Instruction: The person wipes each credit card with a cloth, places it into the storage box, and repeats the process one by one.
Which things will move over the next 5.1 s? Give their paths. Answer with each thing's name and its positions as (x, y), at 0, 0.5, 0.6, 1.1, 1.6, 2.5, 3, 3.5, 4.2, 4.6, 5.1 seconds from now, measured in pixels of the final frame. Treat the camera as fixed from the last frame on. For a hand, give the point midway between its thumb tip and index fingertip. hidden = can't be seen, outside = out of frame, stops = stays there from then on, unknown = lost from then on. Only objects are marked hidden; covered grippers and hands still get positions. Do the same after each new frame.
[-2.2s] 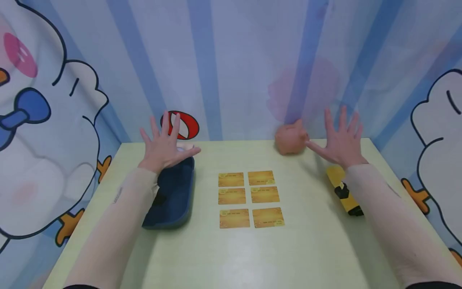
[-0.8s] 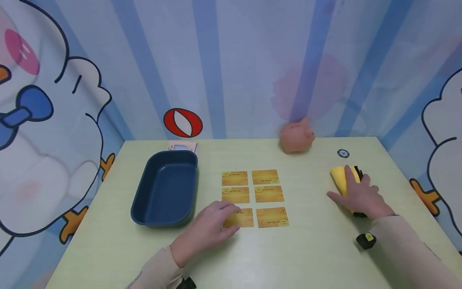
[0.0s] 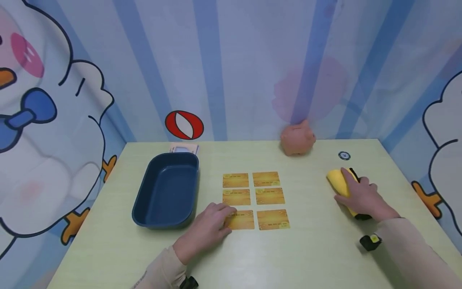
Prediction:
yellow and black cloth: (346, 189) (344, 190) (344, 190) (344, 190) (344, 189) (314, 179) (284, 179) (261, 187) (256, 185) (260, 183) (264, 182)
gold credit card: (240, 220) (240, 220) (240, 220) (240, 221) (241, 223) (248, 200) (258, 193) hidden hidden hidden (246, 184)
left hand: (233, 215) (234, 214) (234, 213) (234, 214) (235, 214) (241, 194) (249, 185) (253, 184) (251, 179) (249, 176) (242, 174)
right hand: (331, 180) (331, 180) (331, 180) (331, 180) (331, 180) (301, 168) (275, 172) (257, 184) (246, 184) (251, 183) (254, 182)

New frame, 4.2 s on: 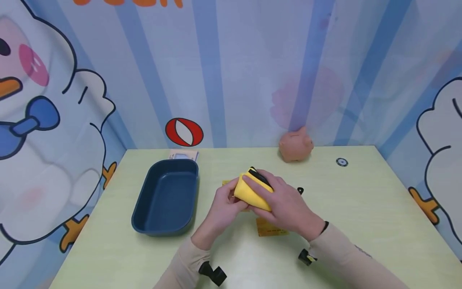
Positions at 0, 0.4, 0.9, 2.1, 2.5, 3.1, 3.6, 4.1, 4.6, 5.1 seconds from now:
yellow and black cloth: (255, 189) (258, 188) (263, 186) (281, 170) (281, 161) (280, 159) (272, 165) (255, 177) (255, 177) (258, 174)
gold credit card: hidden hidden (245, 189) (244, 173) (244, 169) (250, 173) (249, 171) (247, 171) (244, 171) (242, 172)
left hand: (249, 185) (248, 182) (241, 180) (233, 167) (234, 165) (241, 171) (243, 170) (247, 170) (245, 168) (242, 167)
right hand: (245, 189) (250, 188) (253, 187) (270, 169) (272, 158) (272, 157) (264, 164) (248, 176) stops

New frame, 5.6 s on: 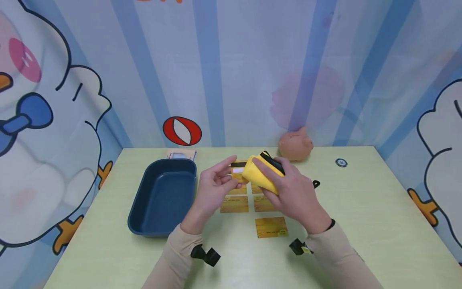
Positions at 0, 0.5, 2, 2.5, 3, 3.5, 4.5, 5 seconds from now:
yellow and black cloth: (263, 173) (270, 169) (276, 167) (277, 166) (277, 166) (278, 166) (282, 166) (283, 165)
gold credit card: (242, 172) (242, 169) (172, 164) (175, 178) (179, 183) stops
left hand: (236, 166) (232, 163) (169, 158) (173, 170) (173, 173) (174, 171) (204, 157) (239, 174)
right hand: (255, 173) (261, 169) (267, 167) (267, 167) (268, 167) (268, 167) (272, 165) (273, 165)

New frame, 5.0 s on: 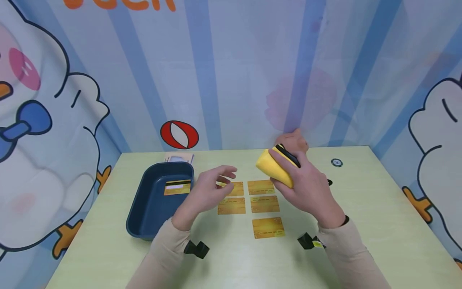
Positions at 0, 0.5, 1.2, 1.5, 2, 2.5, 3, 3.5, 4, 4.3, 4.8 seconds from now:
yellow and black cloth: (277, 165) (279, 165) (278, 166) (278, 166) (277, 167) (271, 169) (254, 177) (247, 180) (248, 179) (249, 178) (254, 177)
gold credit card: (232, 206) (232, 206) (232, 206) (234, 206) (234, 208) (237, 206) (242, 194) hidden hidden hidden (234, 177)
left hand: (235, 175) (236, 187) (231, 200) (231, 200) (232, 202) (234, 197) (236, 181) (240, 174) (238, 173) (237, 170) (232, 170)
right hand: (268, 165) (269, 165) (269, 165) (269, 165) (267, 166) (261, 169) (246, 176) (240, 179) (240, 179) (244, 178) (248, 176)

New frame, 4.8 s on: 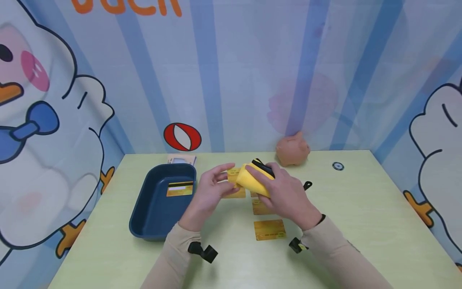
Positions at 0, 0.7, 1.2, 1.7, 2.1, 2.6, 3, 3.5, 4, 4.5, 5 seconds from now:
yellow and black cloth: (256, 178) (264, 176) (269, 174) (273, 173) (274, 171) (272, 172) (271, 173) (268, 173) (255, 177) (248, 182) (248, 183)
left hand: (234, 171) (231, 169) (231, 170) (231, 174) (232, 176) (232, 178) (236, 177) (236, 174) (242, 176) stops
right hand: (250, 178) (257, 175) (263, 174) (265, 172) (266, 171) (264, 172) (263, 172) (260, 172) (248, 177) (243, 181) (243, 183)

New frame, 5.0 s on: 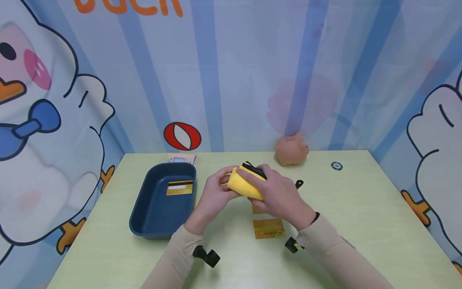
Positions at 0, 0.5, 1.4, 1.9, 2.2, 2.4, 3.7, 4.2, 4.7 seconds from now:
yellow and black cloth: (248, 181) (252, 180) (265, 178) (270, 180) (274, 180) stops
gold credit card: hidden (233, 178) (229, 180) (203, 177) (182, 176) (177, 178) (180, 188) stops
left hand: (240, 176) (234, 173) (224, 173) (198, 170) (180, 170) (174, 171) (176, 176) (183, 168) (218, 169)
right hand: (243, 182) (248, 181) (257, 178) (262, 178) (265, 179) unknown

